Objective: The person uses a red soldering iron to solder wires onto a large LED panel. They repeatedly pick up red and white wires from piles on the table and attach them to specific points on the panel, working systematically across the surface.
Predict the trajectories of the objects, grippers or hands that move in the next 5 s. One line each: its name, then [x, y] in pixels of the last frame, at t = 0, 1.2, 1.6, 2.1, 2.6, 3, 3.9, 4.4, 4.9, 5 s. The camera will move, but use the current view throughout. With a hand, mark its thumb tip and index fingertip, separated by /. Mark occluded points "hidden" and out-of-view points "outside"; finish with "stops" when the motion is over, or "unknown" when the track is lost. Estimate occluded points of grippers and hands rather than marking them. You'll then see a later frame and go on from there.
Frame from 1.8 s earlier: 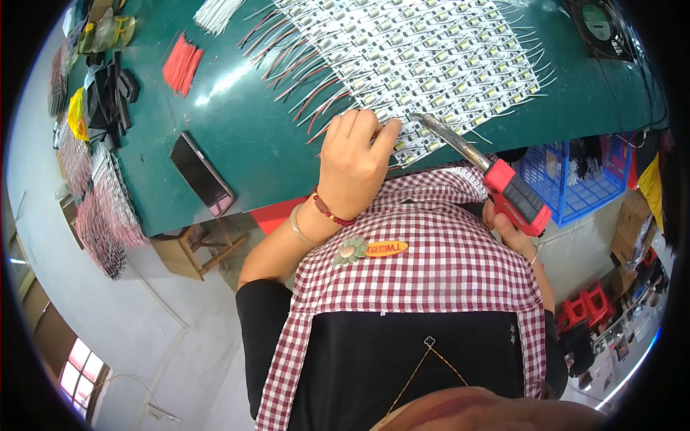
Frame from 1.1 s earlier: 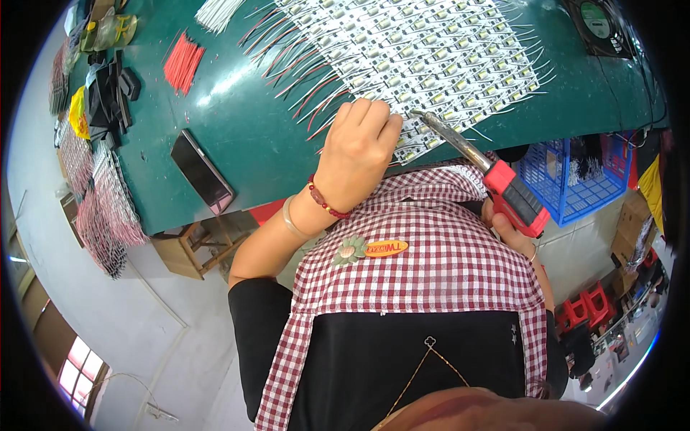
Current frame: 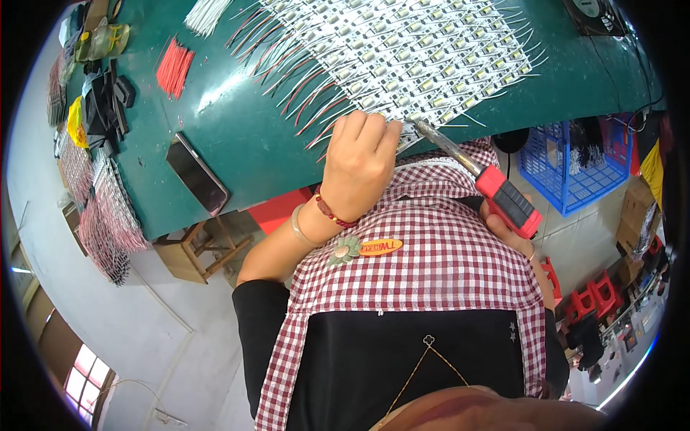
red soldering iron: [494, 185] [500, 190] [502, 191] [535, 167] [539, 142] [552, 105] [548, 78] [553, 67] [548, 60] [551, 62]
small bunch of red wires: hidden hidden hidden hidden hidden hidden [182, 66] [189, 84] [190, 81] [207, 72]
single white wire: hidden [409, 133] [408, 133] [378, 166] stops
left hand: [387, 137]/[400, 125] [388, 141]/[402, 132] [389, 141]/[402, 131] [357, 117]/[358, 105] [332, 60]/[326, 63] [217, 17]/[213, 18] [191, 68]/[186, 66] [177, 78]/[186, 67] [196, 79]/[200, 69] [206, 77]/[209, 68]
right hand: [481, 220]/[485, 212] [486, 223]/[489, 217] [489, 224]/[491, 216] [522, 206]/[506, 168] [531, 181]/[510, 142] [551, 146]/[524, 111] [549, 118]/[516, 84] [554, 109]/[519, 74] [555, 105]/[515, 69] [556, 105]/[515, 68]

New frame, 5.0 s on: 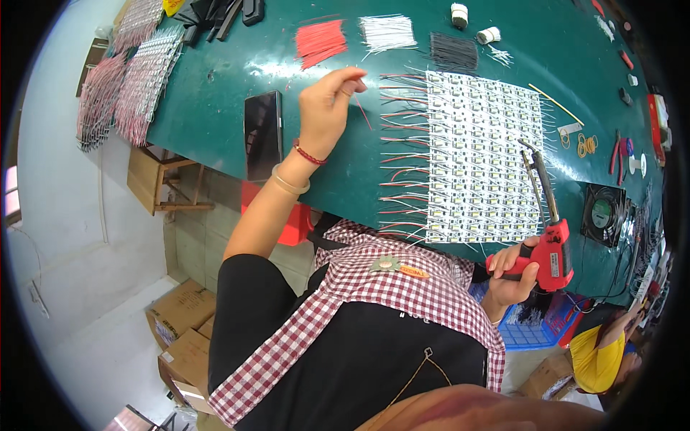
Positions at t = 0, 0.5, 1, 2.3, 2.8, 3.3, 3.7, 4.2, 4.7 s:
red soldering iron: [551, 244] [549, 240] [551, 241] [550, 241] [558, 221] [507, 175] [508, 174] [537, 161] [520, 156]
small bunch of red wires: [357, 81] [364, 122] [329, 58] [359, 78] [389, 115] [470, 201] [465, 193] [444, 97] [449, 102]
single red wire: [363, 113] [365, 125] [355, 80] hidden hidden hidden hidden hidden hidden
left hand: [354, 83]/[361, 79] [354, 121]/[363, 115] [320, 64]/[326, 58] [355, 82]/[357, 75] [392, 114]/[397, 110] [463, 205]/[466, 203] [456, 192]/[459, 184] [426, 91]/[443, 90] [436, 100]/[448, 96]
right hand: [539, 266]/[529, 235] [537, 265]/[527, 235] [538, 266]/[528, 235] [541, 264]/[530, 235] [535, 245]/[532, 218] [476, 205]/[496, 180] [474, 199]/[482, 189] [512, 180]/[508, 182] [499, 176]/[496, 182]

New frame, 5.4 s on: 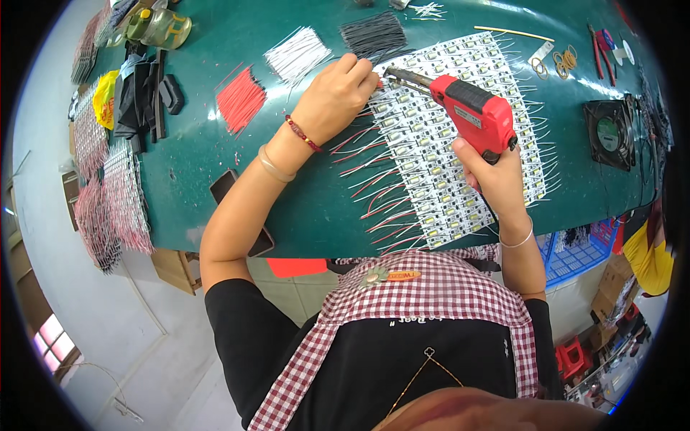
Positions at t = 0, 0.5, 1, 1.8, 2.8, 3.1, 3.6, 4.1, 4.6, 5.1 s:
red soldering iron: [468, 106] [475, 104] [472, 106] [490, 116] [484, 128] [475, 127] [530, 129] [659, 243] [642, 232] [494, 145]
small bunch of red wires: [378, 84] [380, 85] [378, 85] [385, 92] [389, 100] [388, 99] [386, 99] [348, 95] [383, 107] [392, 112]
left hand: [362, 88]/[376, 79] [366, 89]/[379, 80] [368, 89]/[372, 78] [370, 94]/[380, 86] [375, 101]/[384, 93] [375, 101]/[385, 93] [376, 102]/[383, 94] [334, 96]/[350, 88] [371, 106]/[379, 101] [371, 113]/[389, 103]
right hand: [454, 141]/[458, 147] [461, 139]/[464, 145] [458, 139]/[462, 146] [473, 152]/[475, 153] [469, 164]/[472, 165] [462, 163]/[465, 163] [514, 168]/[508, 145] [647, 237]/[647, 218] [625, 238]/[624, 208] [479, 178]/[476, 180]

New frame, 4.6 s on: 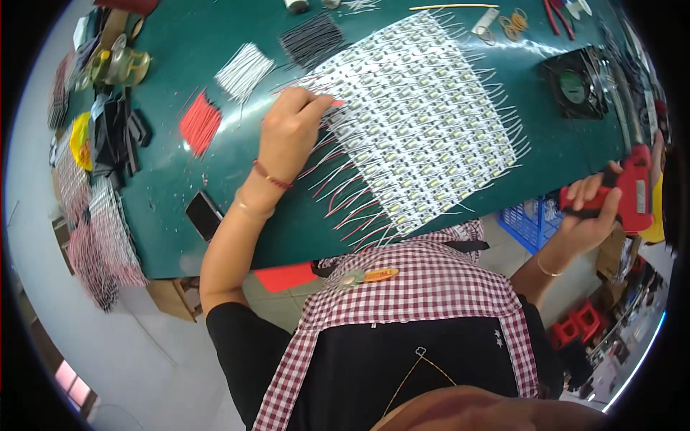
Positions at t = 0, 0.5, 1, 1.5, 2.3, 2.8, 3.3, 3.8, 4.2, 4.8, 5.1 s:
red soldering iron: [634, 181] [455, 121] [442, 123] [442, 123] [480, 128] [455, 139] [461, 140] [451, 141] stops
small bunch of red wires: [336, 105] [347, 108] [345, 105] [345, 106] [348, 107] [355, 116] stops
left hand: [325, 106]/[332, 99] [327, 113]/[342, 99] [336, 112]/[343, 100] [340, 113]/[339, 103] [335, 115]/[345, 102] [347, 123]/[351, 116] [344, 121]/[349, 115] stops
right hand: [617, 191]/[609, 160] [445, 158]/[443, 160] [431, 160]/[434, 160] [430, 164]/[433, 158] [470, 163]/[458, 147] [446, 175]/[446, 179] [451, 177]/[446, 165] [440, 180]/[441, 178] [449, 178]/[442, 164] [446, 175]/[444, 184] [447, 174]/[448, 192]

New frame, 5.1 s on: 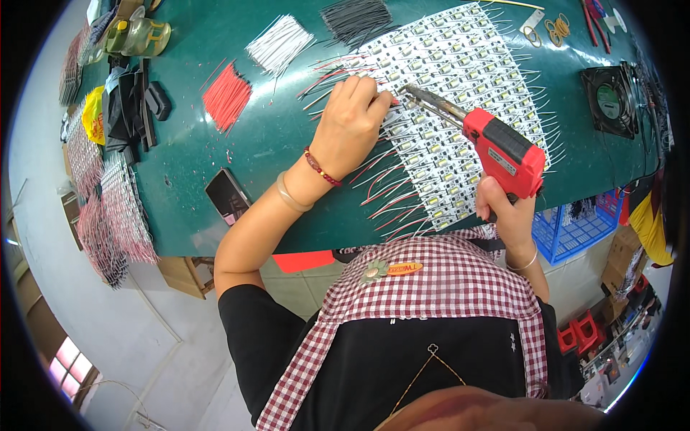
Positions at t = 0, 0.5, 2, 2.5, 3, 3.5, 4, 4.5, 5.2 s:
red soldering iron: [495, 141] [496, 142] [504, 156] [490, 166] [498, 166] [485, 168] [512, 167] [501, 180] [499, 183]
small bunch of red wires: [394, 101] [395, 103] [402, 116] [402, 115] [402, 114] [400, 116] [400, 116] [403, 126] [401, 126]
left hand: [376, 106]/[389, 98] [385, 111]/[385, 102] [388, 123]/[394, 114] [395, 123]/[393, 118] [387, 119]/[397, 114] [386, 122]/[396, 113] [386, 119]/[395, 114] [385, 131]/[400, 123] [383, 131]/[395, 125]
right hand: [484, 174]/[482, 193] [483, 177]/[479, 168] [489, 193]/[486, 194] [474, 201]/[478, 193] [485, 200]/[481, 177] [468, 205]/[473, 193] [496, 204]/[489, 175] [486, 214]/[482, 198] [483, 216]/[478, 213]

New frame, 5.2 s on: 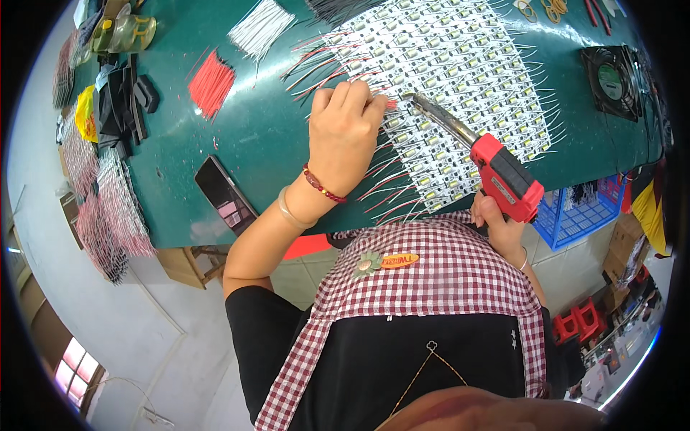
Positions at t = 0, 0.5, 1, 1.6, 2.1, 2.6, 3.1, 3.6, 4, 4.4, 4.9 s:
red soldering iron: [497, 164] [497, 142] [492, 150] [484, 153] [499, 146] [531, 143] [496, 156] [495, 160] [502, 165] [497, 177] [491, 179]
small bunch of red wires: [390, 105] [452, 189] [451, 189] [440, 187] [454, 189] [408, 127] [392, 106] [392, 107] [393, 102] [404, 119] [403, 118]
left hand: [372, 110]/[384, 103] [438, 187]/[444, 182] [445, 195]/[442, 192] [445, 190]/[445, 187] [443, 190]/[448, 185] [390, 132]/[404, 127] [371, 110]/[385, 105] [374, 110]/[383, 107] [374, 103]/[389, 99] [385, 123]/[401, 117] [386, 123]/[402, 115]
right hand: [480, 199]/[476, 196] [464, 190]/[464, 190] [452, 197]/[459, 180] [452, 192]/[462, 167] [467, 188]/[465, 176] [501, 188]/[498, 144] [478, 191]/[478, 187] [471, 196]/[477, 185] [481, 199]/[480, 198] [479, 206]/[481, 192] [473, 206]/[474, 200]

